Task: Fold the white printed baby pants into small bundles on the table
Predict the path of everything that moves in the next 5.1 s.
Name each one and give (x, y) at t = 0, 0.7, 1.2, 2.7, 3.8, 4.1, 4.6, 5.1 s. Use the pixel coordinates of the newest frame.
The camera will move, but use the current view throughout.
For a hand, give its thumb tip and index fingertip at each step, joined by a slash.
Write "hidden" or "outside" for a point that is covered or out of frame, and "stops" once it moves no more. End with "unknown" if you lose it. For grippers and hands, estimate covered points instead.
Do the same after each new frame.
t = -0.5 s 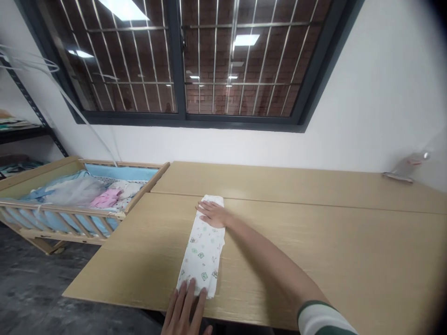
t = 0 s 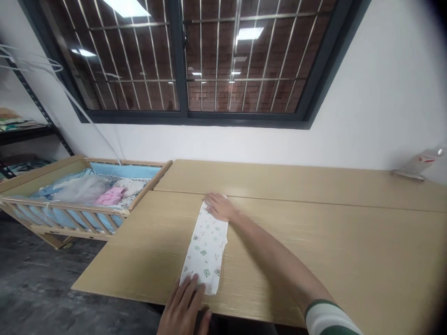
white printed baby pants: (207, 246) (213, 250) (227, 248) (222, 222) (221, 221) (222, 222) (223, 211) (222, 210)
left hand: (203, 306)/(204, 285) (197, 315)/(206, 301) (209, 285)/(217, 278) (227, 263)/(223, 247) (209, 243)/(214, 238) (208, 236)/(210, 239) (213, 202)/(211, 209) (212, 203)/(212, 203)
right hand: (207, 207)/(204, 198) (219, 324)/(213, 297) (244, 294)/(236, 292) (209, 244)/(196, 226) (229, 227)/(225, 217) (233, 253)/(225, 227) (233, 211)/(233, 215) (231, 205)/(233, 207)

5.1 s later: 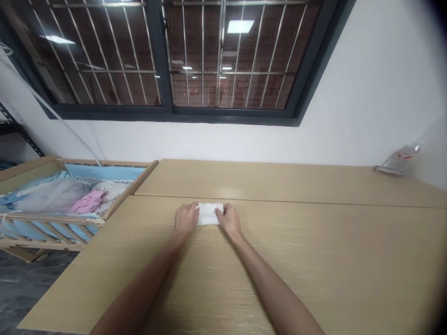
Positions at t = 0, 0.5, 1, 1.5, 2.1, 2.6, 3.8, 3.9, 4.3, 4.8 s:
white printed baby pants: (209, 214) (209, 211) (207, 213) (206, 213) (211, 216) (212, 226) stops
left hand: (197, 207)/(198, 206) (208, 215)/(204, 199) (208, 219)/(199, 204) (202, 226)/(202, 207) (201, 213)/(203, 215) (207, 228)/(200, 216) (227, 263)/(220, 241) (227, 263)/(219, 242) (227, 260)/(214, 240) (220, 255)/(213, 241)
right hand: (218, 208)/(220, 210) (210, 216)/(209, 200) (213, 218)/(215, 205) (214, 226)/(211, 207) (223, 212)/(222, 207) (220, 211)/(227, 209) (204, 256)/(192, 242) (205, 252)/(194, 239) (210, 227)/(202, 214) (214, 211)/(211, 199)

